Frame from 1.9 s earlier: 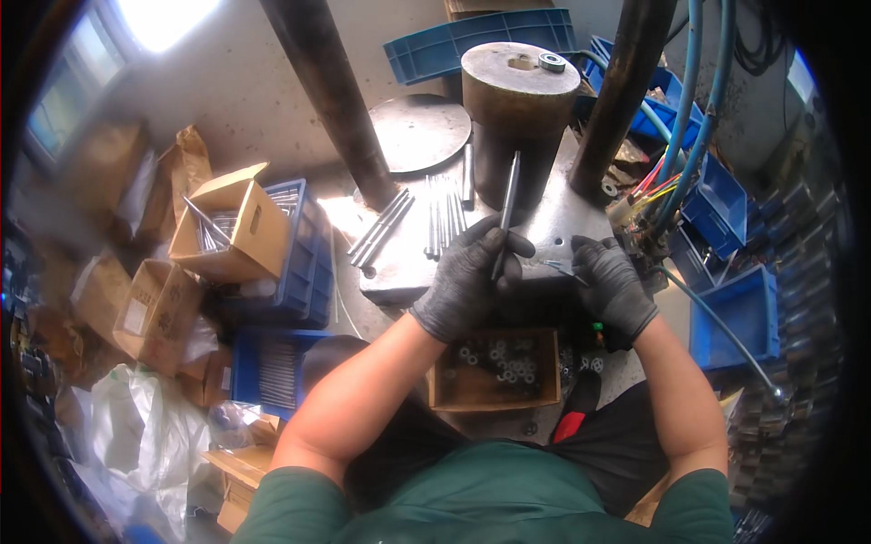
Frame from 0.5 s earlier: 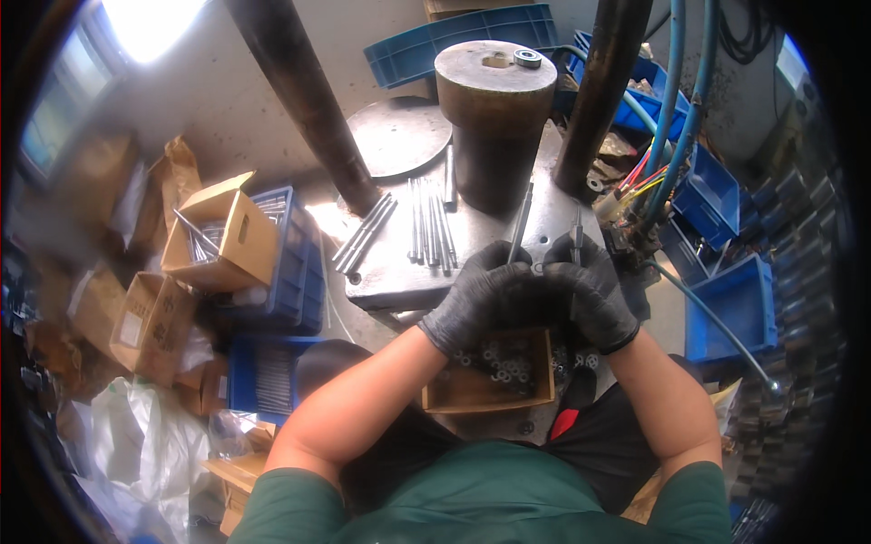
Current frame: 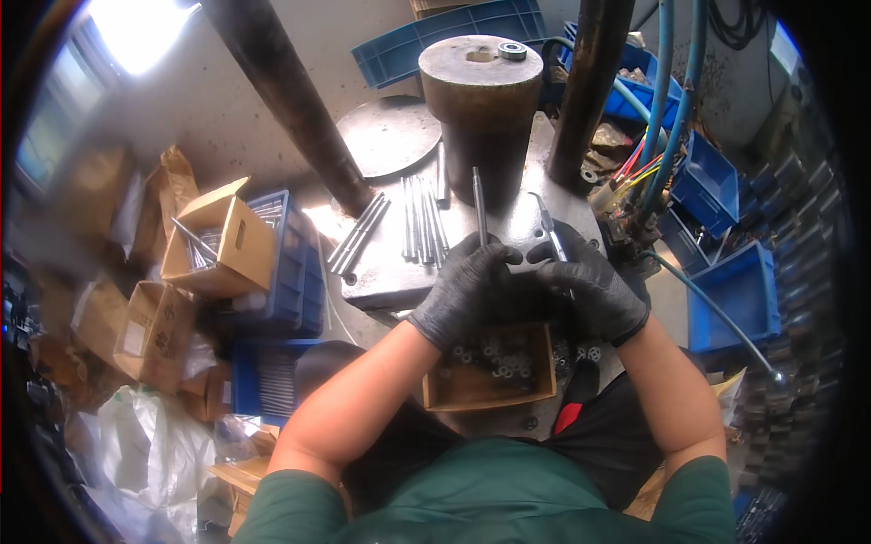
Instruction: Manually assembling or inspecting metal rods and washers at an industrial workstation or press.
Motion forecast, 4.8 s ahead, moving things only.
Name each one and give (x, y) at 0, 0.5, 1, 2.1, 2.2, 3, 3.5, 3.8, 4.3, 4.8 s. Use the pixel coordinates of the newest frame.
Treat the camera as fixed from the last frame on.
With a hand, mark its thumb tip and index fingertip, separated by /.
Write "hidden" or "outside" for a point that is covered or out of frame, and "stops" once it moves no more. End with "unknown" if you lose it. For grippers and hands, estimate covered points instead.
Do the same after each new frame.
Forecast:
steel rod: (482, 226) (464, 224) (473, 221) (516, 247) (515, 251) (524, 263) (519, 261) (497, 253) (445, 241) (396, 214)
circlip pliers: (555, 241) (541, 256) (545, 254) (593, 254) (593, 256) (559, 280) (557, 281) (566, 259) (569, 223) (558, 208)
left hand: (507, 246)/(509, 250) (487, 239)/(490, 244) (493, 236)/(497, 235) (496, 259)/(506, 234) (498, 261)/(509, 238) (516, 258)/(528, 257) (507, 256)/(523, 256) (498, 271)/(515, 253) (446, 241)/(458, 228) (393, 222)/(396, 220)
right hand: (546, 267)/(537, 234) (568, 268)/(541, 236) (571, 263)/(548, 235) (594, 275)/(581, 243) (592, 278)/(579, 246) (574, 300)/(556, 268) (570, 304)/(549, 277) (570, 286)/(556, 245) (569, 239)/(571, 202) (561, 220)/(567, 189)

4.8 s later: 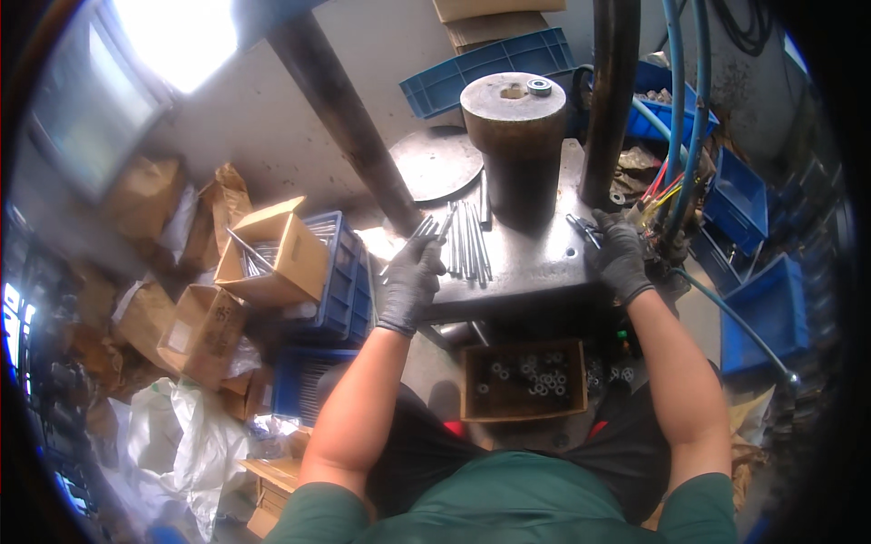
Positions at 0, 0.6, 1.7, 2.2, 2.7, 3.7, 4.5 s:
circlip pliers: (588, 230) (579, 230) (593, 216) (612, 210) (658, 205) (633, 207) (608, 225)
bunch of steel rods: (416, 235) (414, 244) (334, 386) (330, 393) (328, 397) (310, 416) hidden
left hand: (437, 243)/(440, 241) (414, 255)/(401, 239) (361, 371)/(365, 368) (354, 405)/(360, 405) (344, 397)/(333, 400) (332, 423)/(329, 422) (333, 423)/(329, 421)
right hand: (591, 241)/(596, 212) (584, 239)/(586, 216) (605, 229)/(602, 214) (627, 225)/(621, 208) (675, 225)/(673, 209) (647, 224)/(646, 208) (621, 238)/(621, 222)

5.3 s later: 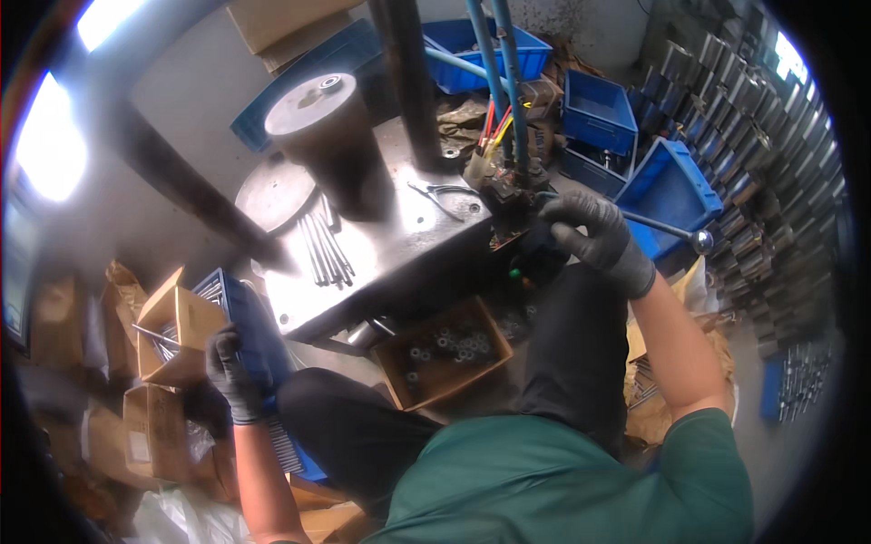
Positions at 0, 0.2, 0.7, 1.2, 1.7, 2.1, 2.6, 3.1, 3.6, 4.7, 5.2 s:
handful of dark circlips: hidden hidden hidden hidden hidden hidden (526, 305) (499, 248) (420, 213) (413, 215) (413, 215)
left hand: (225, 341)/(239, 336) (328, 253)/(337, 248) (368, 233)/(369, 226) (370, 238)/(367, 232) (361, 236)/(360, 231) (359, 227)/(359, 227) (359, 229)/(360, 232) (354, 224)/(356, 230) (343, 220)/(345, 226) (279, 252)/(277, 250) (283, 250)/(283, 250)
right hand: (556, 228)/(547, 209) (591, 257)/(578, 239) (516, 318)/(516, 317) (507, 323)/(506, 314) (509, 314)/(516, 293) (524, 317)/(526, 308) (522, 307)/(521, 302) (515, 244)/(507, 238) (427, 210)/(427, 203) (527, 353)/(527, 351) (514, 360)/(502, 341)

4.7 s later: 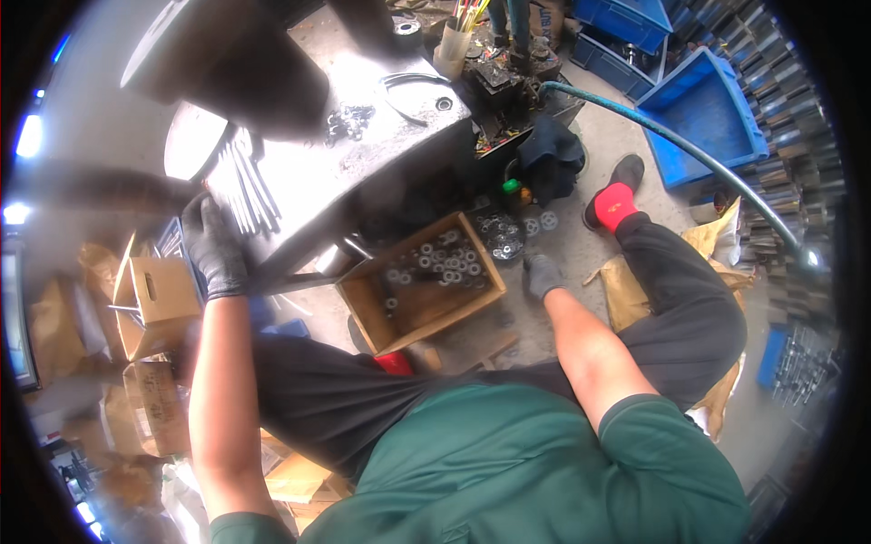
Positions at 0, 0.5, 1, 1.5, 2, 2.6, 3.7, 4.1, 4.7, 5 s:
left hand: (207, 198)/(208, 193) (211, 195)/(215, 193) (215, 193)/(216, 191) (220, 190)/(218, 187) (224, 185)/(221, 183) (217, 193)/(214, 190) (220, 191)/(217, 188) (223, 189)/(217, 185) (222, 184)/(218, 183) (212, 194)/(209, 193)
right hand: (526, 268)/(526, 265) (512, 274)/(497, 252) (513, 278)/(505, 266) (522, 273)/(516, 266) (523, 242)/(525, 234) (539, 268)/(536, 266) (533, 278)/(528, 259) (536, 271)/(530, 257) (543, 275)/(542, 263) (538, 282)/(535, 264)

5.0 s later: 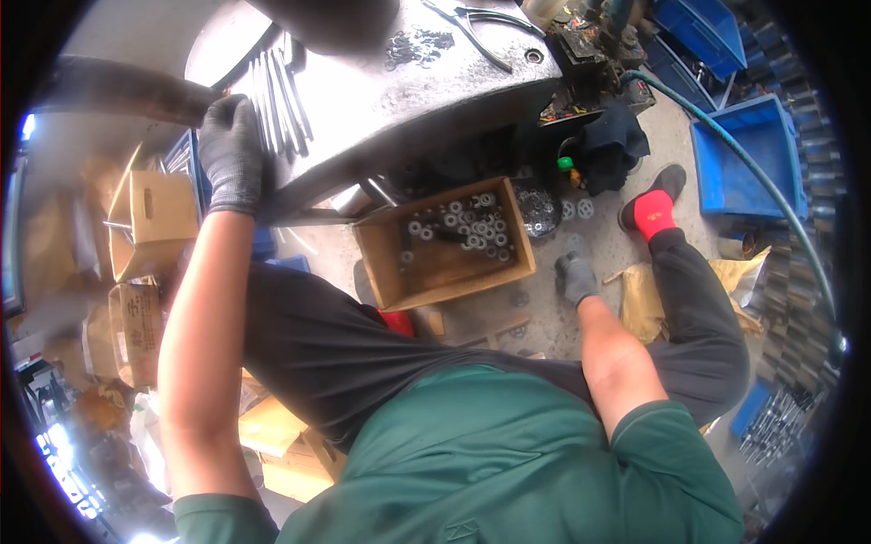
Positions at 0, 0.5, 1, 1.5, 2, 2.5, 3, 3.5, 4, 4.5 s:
left hand: (245, 101)/(241, 100) (265, 87)/(260, 86) (256, 92)/(250, 93) stops
right hand: (560, 271)/(561, 252) (566, 273)/(564, 263) (566, 273)/(555, 263) (560, 270)/(553, 267) (569, 272)/(566, 262) (563, 270)/(558, 266) (554, 270)/(550, 270) (553, 274)/(551, 270) (570, 249)/(569, 243) (557, 269)/(552, 265)

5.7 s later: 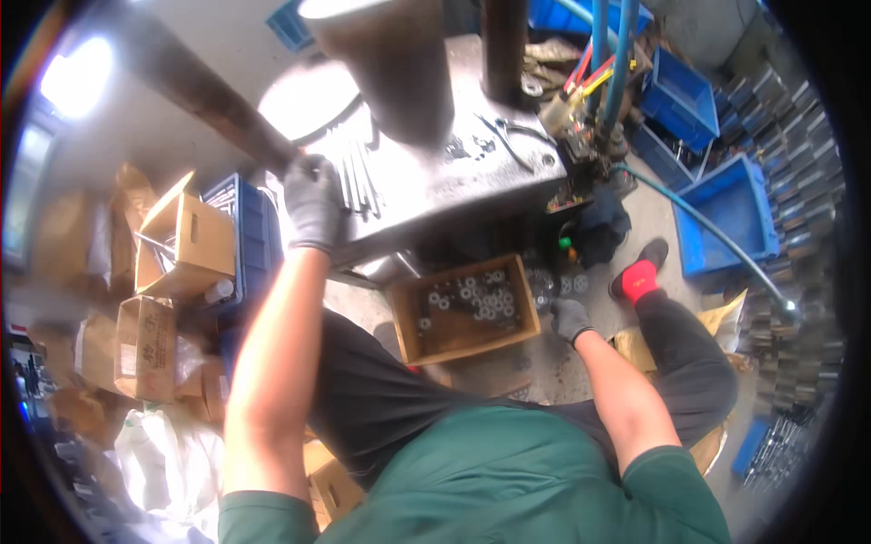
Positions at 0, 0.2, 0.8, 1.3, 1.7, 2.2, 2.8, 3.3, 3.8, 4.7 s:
circlip pliers: (508, 136) (508, 136) (503, 133) (499, 131) (490, 123) (518, 109) (457, 159) (459, 157) (486, 142) (490, 130)
left hand: (319, 161)/(313, 159) (324, 152)/(319, 147) (441, 142)/(456, 144) (423, 139)/(424, 143) (422, 138)/(424, 139) (407, 147)/(406, 146) (397, 151)/(397, 152) (400, 148)/(400, 155) (336, 165)/(320, 163) (381, 162)/(388, 153)
right hand: (555, 313)/(550, 307) (580, 282)/(574, 273) (452, 144)/(456, 125) (509, 118)/(510, 109) (485, 124)/(498, 119) (529, 91)/(501, 89) (495, 172)/(454, 138) (492, 159)/(451, 135) (498, 158)/(476, 124) (504, 150)/(488, 115)

